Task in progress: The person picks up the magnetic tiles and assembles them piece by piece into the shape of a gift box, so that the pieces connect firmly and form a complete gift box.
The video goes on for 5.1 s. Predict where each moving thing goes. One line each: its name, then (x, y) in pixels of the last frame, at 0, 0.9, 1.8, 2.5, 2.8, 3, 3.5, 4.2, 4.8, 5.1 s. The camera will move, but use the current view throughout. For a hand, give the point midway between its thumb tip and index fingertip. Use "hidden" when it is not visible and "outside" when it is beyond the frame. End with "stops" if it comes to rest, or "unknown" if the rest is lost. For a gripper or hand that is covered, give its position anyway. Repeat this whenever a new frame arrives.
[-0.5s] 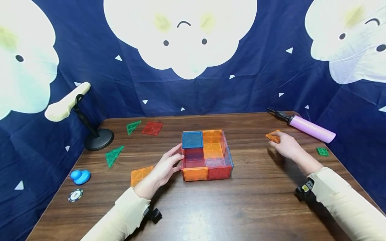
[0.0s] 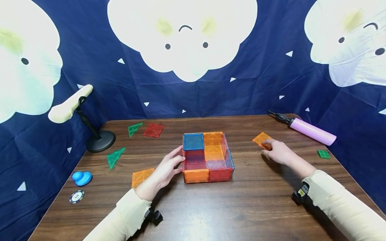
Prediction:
orange square magnetic tile: (264, 141) (247, 148) (217, 139) stops
orange square magnetic tile: (142, 177) (142, 177) (142, 177) (142, 177) (142, 177) (142, 177) (145, 177) (170, 156) (199, 156) (199, 156)
left hand: (179, 152) (179, 152) (179, 152) (172, 154) (160, 170) (152, 181) (143, 184) (170, 161) (195, 163) (196, 163)
right hand: (258, 148) (243, 151) (212, 143) (211, 139) (216, 133) stops

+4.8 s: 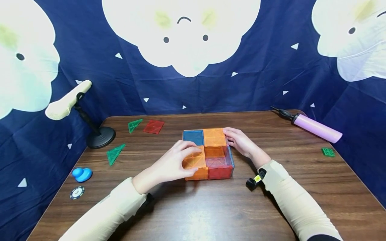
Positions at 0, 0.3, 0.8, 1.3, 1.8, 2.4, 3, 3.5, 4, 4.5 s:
red square magnetic tile: (154, 127) (154, 127) (154, 127) (156, 129) (163, 141) (163, 140) (178, 130) (220, 151) (220, 156) (218, 156)
left hand: (194, 162) (195, 161) (169, 131) (154, 135) (158, 150) (158, 143) (174, 132) (215, 155) (216, 158) (181, 131)
right hand: (217, 132) (217, 132) (217, 132) (217, 132) (217, 132) (218, 132) (218, 132) (218, 132) (217, 132) (225, 153)

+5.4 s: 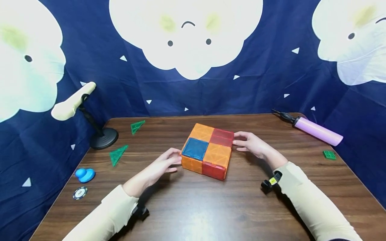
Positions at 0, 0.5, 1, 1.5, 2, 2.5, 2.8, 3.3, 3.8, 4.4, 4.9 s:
blue square magnetic tile: (195, 149) (197, 150) (202, 153) stops
orange square magnetic tile: (217, 155) (219, 154) (225, 152) stops
green triangular magnetic tile: (117, 155) (117, 155) (117, 155) (125, 152) (166, 157) (164, 158) (166, 156) (189, 134) (202, 139) stops
left hand: (176, 156) (181, 149) (164, 149) (131, 158) (162, 167) (156, 160) (158, 153) (181, 134) (196, 140) (193, 139) (188, 129)
right hand: (227, 140) (227, 143) (227, 141) (227, 144) (227, 148) stops

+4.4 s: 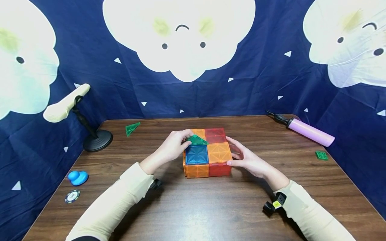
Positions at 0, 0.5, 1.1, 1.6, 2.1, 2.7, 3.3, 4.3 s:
green triangular magnetic tile: (131, 129) (131, 129) (131, 129) (133, 128) (150, 140) (157, 154) (161, 135) (219, 139)
left hand: (188, 140) (182, 131) (119, 131) (133, 135) (147, 149) (151, 156) (153, 137) (211, 138)

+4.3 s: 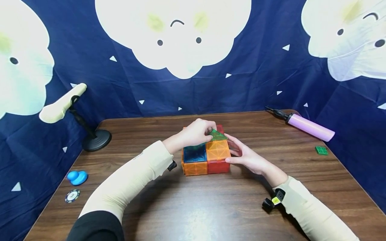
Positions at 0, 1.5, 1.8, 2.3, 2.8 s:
left hand: (209, 136) (189, 140) (188, 134) (187, 137) (178, 147)

